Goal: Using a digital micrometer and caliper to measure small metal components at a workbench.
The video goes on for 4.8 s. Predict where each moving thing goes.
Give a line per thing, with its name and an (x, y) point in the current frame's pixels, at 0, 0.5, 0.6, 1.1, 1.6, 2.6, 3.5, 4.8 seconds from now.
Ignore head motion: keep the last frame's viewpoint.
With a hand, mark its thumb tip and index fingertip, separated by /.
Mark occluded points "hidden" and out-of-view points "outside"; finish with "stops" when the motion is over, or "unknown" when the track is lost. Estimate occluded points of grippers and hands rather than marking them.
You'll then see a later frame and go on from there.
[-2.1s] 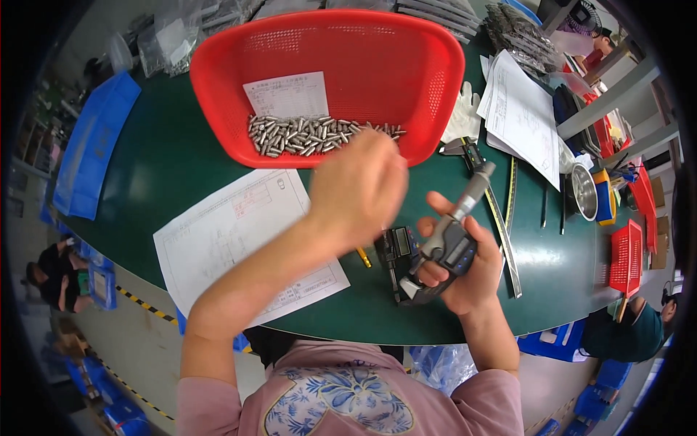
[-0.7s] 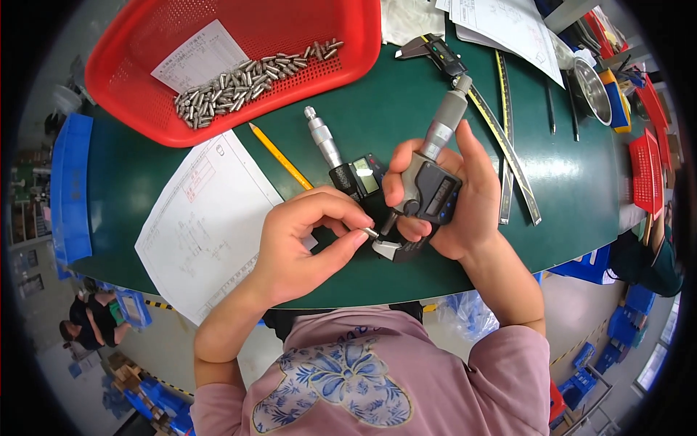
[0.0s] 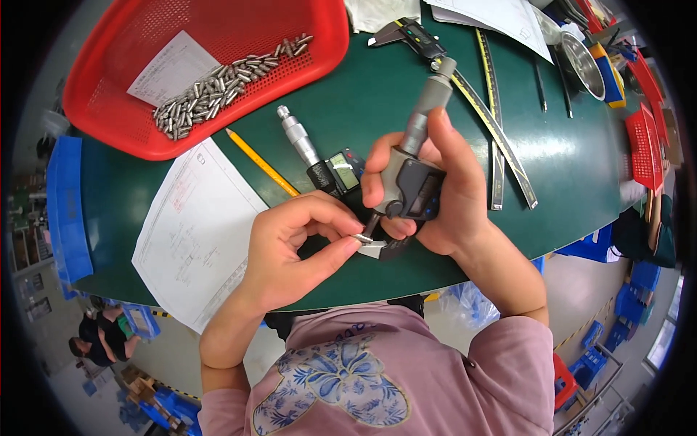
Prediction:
grey digital micrometer: (411, 184) (407, 186) (412, 187) (406, 185) (438, 142) (395, 152) stops
digital caliper: (432, 52) (432, 52) (432, 52) (432, 52) (432, 52) (449, 58) (364, 211) (352, 234)
small metal pin: (363, 239) (355, 239) (356, 237) (354, 236) (322, 224) (290, 268) (304, 255) (298, 276)
left hand: (356, 243)/(358, 228) (348, 245)/(348, 223) (349, 243)/(348, 222) (347, 240)/(347, 224) (326, 232)/(320, 216) (281, 273)/(285, 262) (282, 260)/(295, 245) (274, 277)/(295, 259)
right hand: (445, 105)/(371, 163) (450, 106)/(370, 165) (453, 107)/(372, 166) (443, 106)/(369, 166) (465, 94)/(413, 101) (469, 77)/(481, 72) (402, 228)/(406, 188) (395, 242)/(395, 201)

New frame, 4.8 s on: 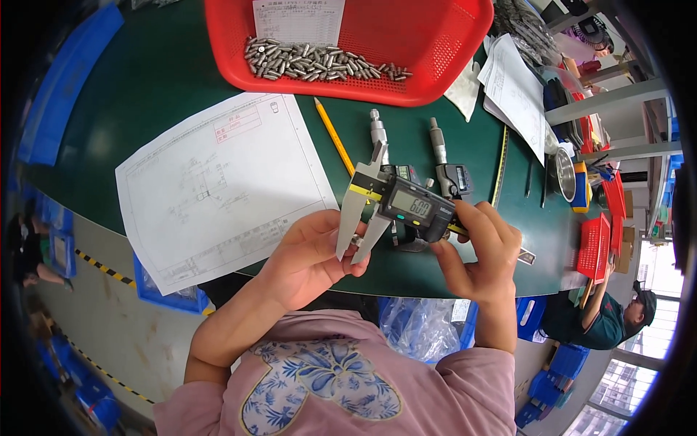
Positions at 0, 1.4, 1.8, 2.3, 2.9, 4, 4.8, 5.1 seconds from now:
digital caliper: (429, 216) (436, 217) (430, 216) (431, 218) (503, 179) (475, 113) stops
small metal pin: (358, 241) (364, 247) (354, 243) (358, 250) (340, 233) (362, 246) (332, 243) (347, 238)
left hand: (333, 235)/(358, 226) (344, 235)/(361, 245) (338, 237)/(360, 232) (333, 235)/(367, 242) (331, 237)/(340, 229) (355, 245)/(358, 236) (328, 246)/(331, 235) (342, 247)/(343, 230)
right hand: (432, 239)/(452, 207) (434, 241)/(464, 218) (428, 242)/(458, 218) (433, 242)/(462, 217) (492, 206)/(510, 200) (492, 151)/(493, 140) (469, 186)/(472, 158) (482, 156)/(469, 159)

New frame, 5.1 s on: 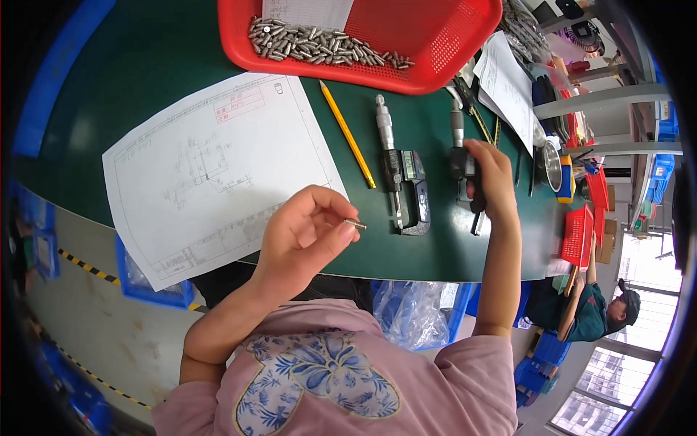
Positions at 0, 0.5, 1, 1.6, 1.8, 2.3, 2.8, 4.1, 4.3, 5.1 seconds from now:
grey digital micrometer: (463, 163) (474, 188) (466, 191) stops
small metal pin: (356, 223) (395, 203) (400, 218) (399, 220) (394, 217) stops
left hand: (351, 232)/(351, 216) (389, 207)/(394, 196) (392, 220)/(399, 208) (390, 221)/(397, 209) (390, 221)/(393, 201) stops
right hand: (477, 146)/(464, 149) (497, 171)/(449, 169) (486, 156)/(441, 173) (488, 158)/(439, 174) (485, 156)/(434, 172) (481, 157)/(433, 172) (485, 156)/(431, 173) (481, 154)/(429, 173) (480, 155)/(424, 173) (482, 153)/(431, 175)

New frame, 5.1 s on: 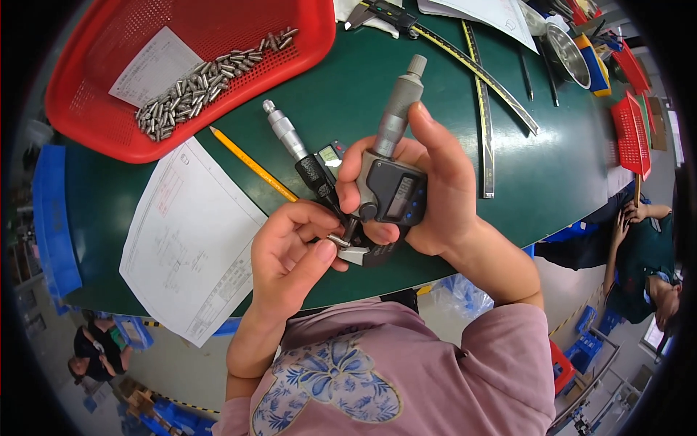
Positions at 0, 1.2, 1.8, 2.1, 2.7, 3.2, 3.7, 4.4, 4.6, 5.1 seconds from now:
grey digital micrometer: (391, 189) (389, 189) (394, 192) (398, 188) (405, 181) (403, 185) (399, 184) stops
left hand: (331, 244)/(329, 221) (328, 242)/(327, 222) (201, 83)/(202, 76) (228, 75)/(230, 66) (333, 240)/(328, 215) (337, 242)/(333, 218) (326, 237)/(325, 220) (332, 243)/(329, 221) stops
right hand: (424, 98)/(351, 177) (419, 101)/(339, 173) (438, 109)/(356, 175) unknown

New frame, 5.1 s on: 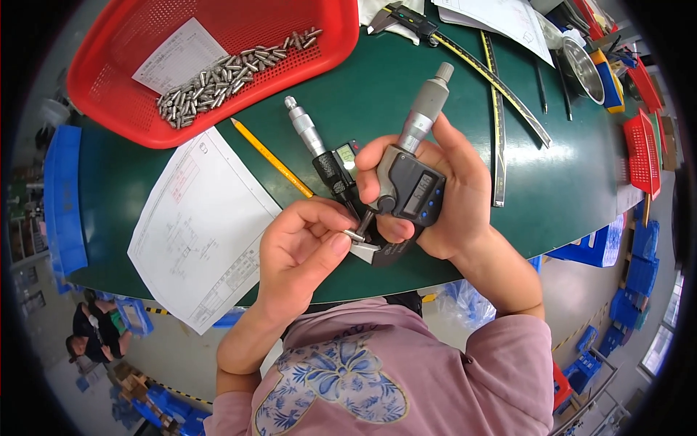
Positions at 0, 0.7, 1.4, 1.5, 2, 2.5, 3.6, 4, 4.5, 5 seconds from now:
grey digital micrometer: (411, 185) (407, 190) (408, 189) (409, 189) (412, 188) (408, 191) (408, 200) (420, 178) (415, 191) (410, 191)
small metal pin: hidden hidden hidden hidden hidden hidden hidden (341, 193) (361, 238) (355, 239)
left hand: (343, 239)/(341, 220) (343, 236)/(341, 217) (344, 241)/(342, 215) (344, 240)/(342, 216) (343, 243)/(341, 223) (341, 242)/(339, 218) (286, 47)/(290, 39) (330, 195)/(330, 179) (353, 244)/(354, 228) (345, 241)/(342, 223)
right hand: (445, 110)/(363, 158) (446, 107)/(362, 167) (448, 106)/(369, 173) (447, 107)/(367, 171) (449, 107)/(364, 160) (446, 107)/(365, 170) (451, 119)/(364, 177) (461, 106)/(379, 150) (458, 111)/(374, 165) (450, 109)/(368, 173)

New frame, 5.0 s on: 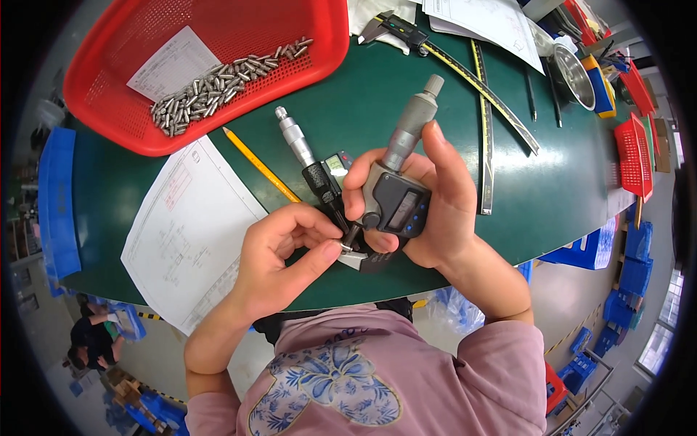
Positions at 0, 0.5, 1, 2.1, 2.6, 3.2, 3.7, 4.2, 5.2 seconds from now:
grey digital micrometer: (396, 201) (399, 201) (390, 201) (142, 286) (151, 284) (151, 290) (150, 290) (150, 288) (151, 284)
yellow pencil: (262, 167) (262, 167) (262, 167) (262, 167) (213, 223) (221, 240) (220, 244) (218, 243) (260, 217)
small metal pin: (343, 246) (345, 250) (339, 248) (130, 299) (138, 295) (136, 304) (136, 304) (136, 301) (136, 295)
left hand: (334, 249)/(331, 231) (332, 251)/(336, 236) (341, 254)/(340, 235) (128, 301)/(133, 301) (133, 296)/(141, 297) (132, 301)/(141, 303) (132, 302)/(141, 303) unknown
right hand: (437, 119)/(355, 182) (441, 118)/(355, 178) (433, 117)/(350, 181) (285, 152)/(274, 152) (205, 226)/(199, 213) (217, 232)/(213, 230) (216, 233)/(212, 233) (214, 232)/(212, 232) (257, 180)/(237, 178)

